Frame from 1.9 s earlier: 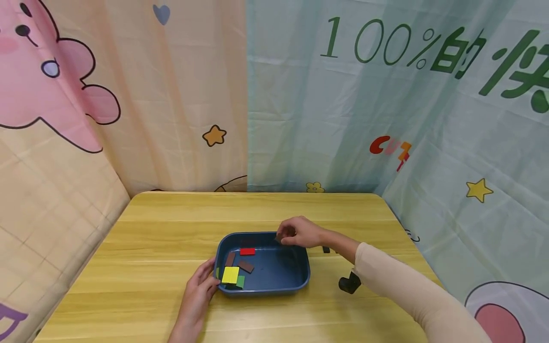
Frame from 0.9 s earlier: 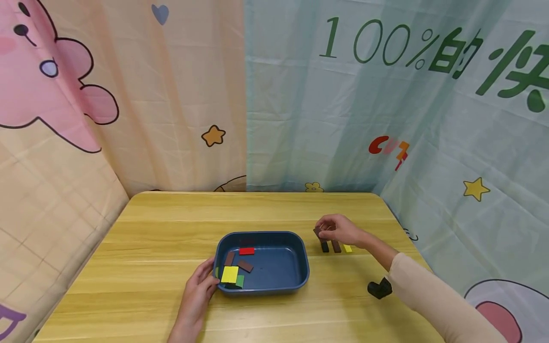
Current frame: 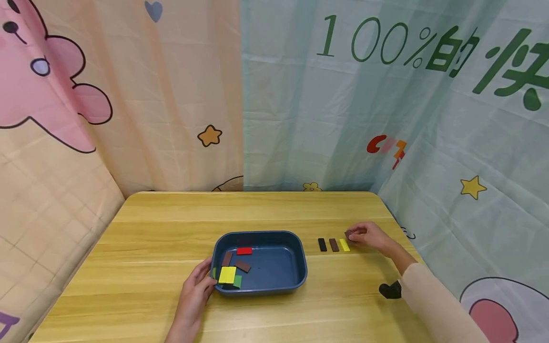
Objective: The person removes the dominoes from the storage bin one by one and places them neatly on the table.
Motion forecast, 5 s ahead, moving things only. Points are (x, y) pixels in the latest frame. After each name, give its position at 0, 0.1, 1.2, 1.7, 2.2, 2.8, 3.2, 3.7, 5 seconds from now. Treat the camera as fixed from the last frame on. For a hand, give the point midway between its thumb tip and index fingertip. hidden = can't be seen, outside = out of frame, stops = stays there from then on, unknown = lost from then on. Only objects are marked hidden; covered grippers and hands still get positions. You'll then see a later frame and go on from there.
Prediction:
right hand: (348, 236) (349, 237) (352, 243) (353, 239) (342, 232) (321, 231) (302, 232) (280, 234) (244, 260)

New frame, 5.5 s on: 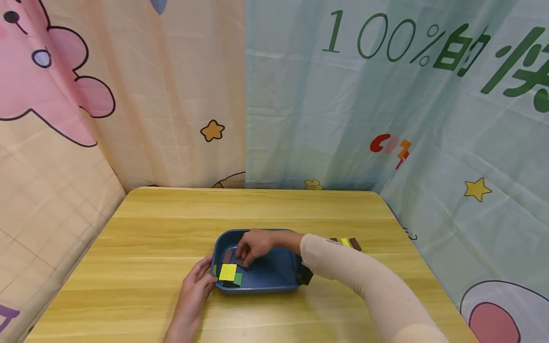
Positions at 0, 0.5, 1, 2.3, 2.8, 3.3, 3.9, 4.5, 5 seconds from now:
brown domino: (243, 264) (240, 261) (241, 255) (274, 237) (299, 229) (320, 228) (327, 254) (330, 262) (329, 262)
right hand: (238, 263) (237, 264) (238, 258) (272, 239) (296, 230) (318, 229) (325, 254) (328, 262) (328, 257)

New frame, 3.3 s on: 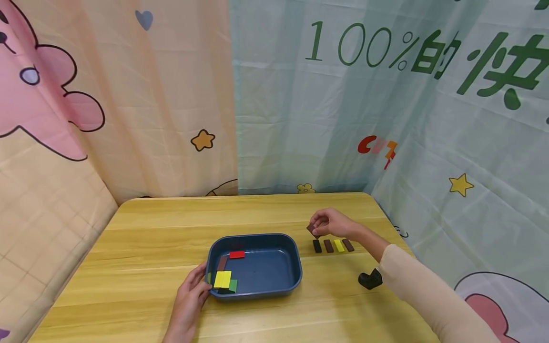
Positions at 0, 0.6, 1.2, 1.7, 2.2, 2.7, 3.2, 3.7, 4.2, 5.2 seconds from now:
brown domino: (312, 230) (320, 255) (323, 263) stops
right hand: (310, 231) (318, 256) (322, 263) (321, 258) (309, 248) (286, 243) (261, 252) (239, 266) (230, 279) (234, 286)

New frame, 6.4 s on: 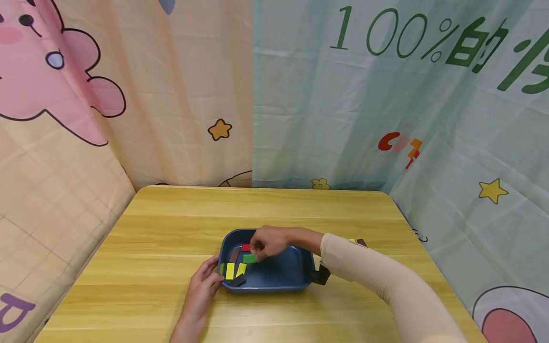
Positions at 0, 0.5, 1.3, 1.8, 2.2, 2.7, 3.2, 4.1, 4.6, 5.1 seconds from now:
green domino: (250, 258) (260, 253) (292, 236) (316, 240) (335, 249) (349, 262) stops
right hand: (254, 260) (264, 258) (294, 244) (320, 249) (339, 258) (352, 271) (352, 273) (350, 266) (329, 251) (302, 247)

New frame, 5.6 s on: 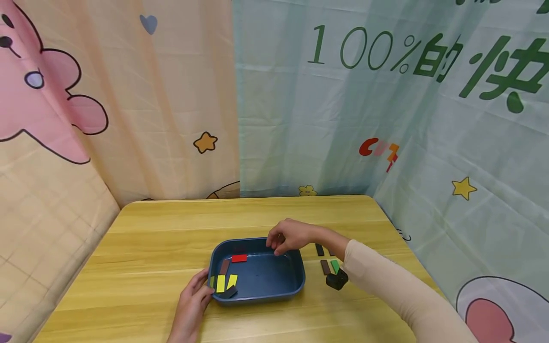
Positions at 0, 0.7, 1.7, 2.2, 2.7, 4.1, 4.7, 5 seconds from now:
black domino: (230, 293) (230, 293) (230, 293) (228, 290) (226, 280) (271, 238) (323, 239) (337, 252)
right hand: (270, 252) (247, 259) (225, 292) (227, 296) (226, 283) (270, 241) (321, 239) (334, 251)

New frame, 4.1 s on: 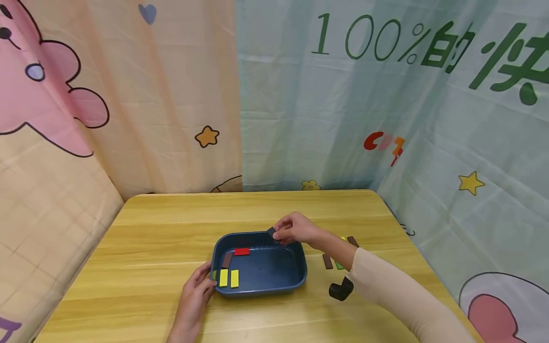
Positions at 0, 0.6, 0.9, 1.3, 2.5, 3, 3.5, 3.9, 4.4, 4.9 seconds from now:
black domino: (273, 233) (325, 235) (339, 248) (347, 251) (352, 261) (352, 262) (352, 262) (352, 262) (352, 262) hidden
right hand: (271, 236) (323, 234) (337, 247) (346, 251) (353, 265) (353, 257) (334, 239) (316, 231) (298, 232) (279, 235)

